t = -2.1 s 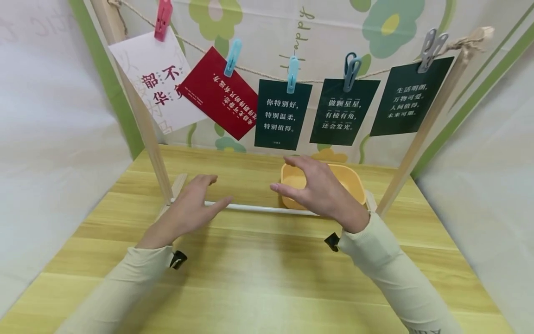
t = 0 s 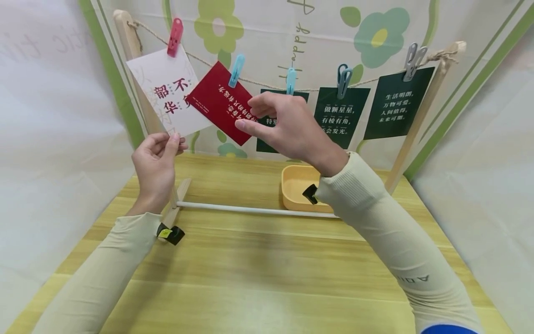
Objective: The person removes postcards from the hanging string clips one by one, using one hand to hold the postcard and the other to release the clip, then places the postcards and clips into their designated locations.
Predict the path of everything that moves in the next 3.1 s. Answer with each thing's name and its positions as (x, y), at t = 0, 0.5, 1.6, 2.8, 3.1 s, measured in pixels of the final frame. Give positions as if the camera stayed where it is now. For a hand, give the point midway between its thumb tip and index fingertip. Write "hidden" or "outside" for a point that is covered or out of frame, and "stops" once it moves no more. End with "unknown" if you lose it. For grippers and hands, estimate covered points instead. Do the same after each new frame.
white postcard with red characters: (171, 93) (171, 97) (171, 106) (176, 115) (176, 115)
left hand: (174, 133) (171, 137) (170, 145) (176, 153) (175, 152)
right hand: (243, 116) (230, 107) (204, 92) (186, 67) (182, 63)

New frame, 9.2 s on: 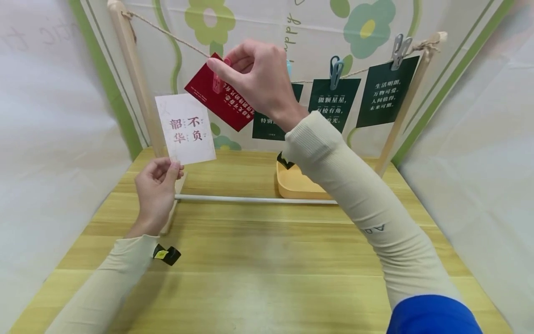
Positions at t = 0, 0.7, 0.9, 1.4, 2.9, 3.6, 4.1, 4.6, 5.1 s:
white postcard with red characters: (186, 129) (195, 138) (197, 139) (207, 145) (212, 152) (210, 158) (213, 162) (214, 166) (213, 170)
red clothespin: (219, 77) (242, 99) (251, 106) (267, 124) (291, 154) (297, 158) (302, 160) (303, 163) (305, 165)
left hand: (175, 162) (180, 168) (183, 168) (189, 171) (195, 172) (194, 178) (197, 180) stops
right hand: (216, 61) (240, 89) (249, 97) (266, 117) (290, 149) (293, 157) (298, 159) (298, 163) (299, 165)

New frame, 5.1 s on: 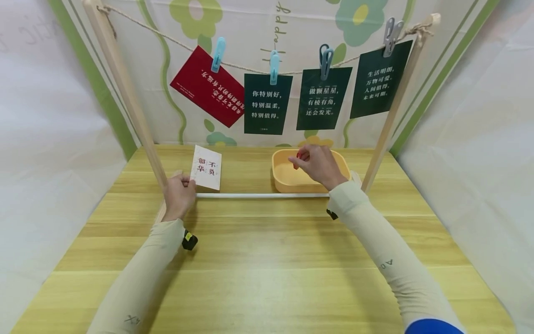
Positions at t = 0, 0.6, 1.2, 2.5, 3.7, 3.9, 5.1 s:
white postcard with red characters: (206, 168) (206, 170) (206, 172) (205, 176) (209, 184) stops
red clothespin: (299, 160) (300, 161) (299, 163) (293, 174) stops
left hand: (191, 182) (192, 183) (191, 185) (185, 185) (197, 182) (199, 181) (212, 161)

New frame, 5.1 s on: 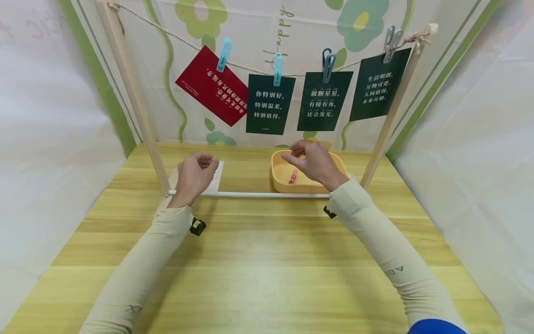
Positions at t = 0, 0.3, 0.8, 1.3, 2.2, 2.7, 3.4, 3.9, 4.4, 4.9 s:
left hand: (214, 159) (216, 154) (221, 147) (225, 137) (230, 123) (225, 126) (220, 127) (220, 128) (221, 130) (224, 131)
right hand: (286, 155) (283, 151) (278, 142) (273, 129) (265, 111) (263, 107) (253, 87) (242, 68) (235, 50) (232, 48)

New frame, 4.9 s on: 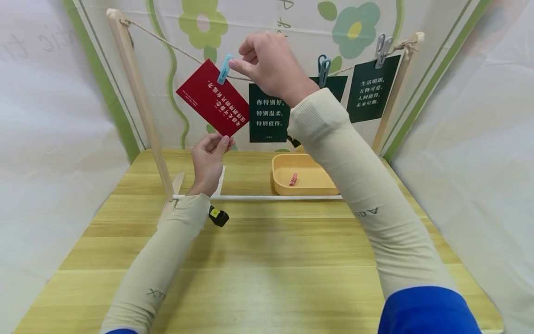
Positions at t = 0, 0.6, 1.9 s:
right hand: (233, 59) (227, 58) (222, 56)

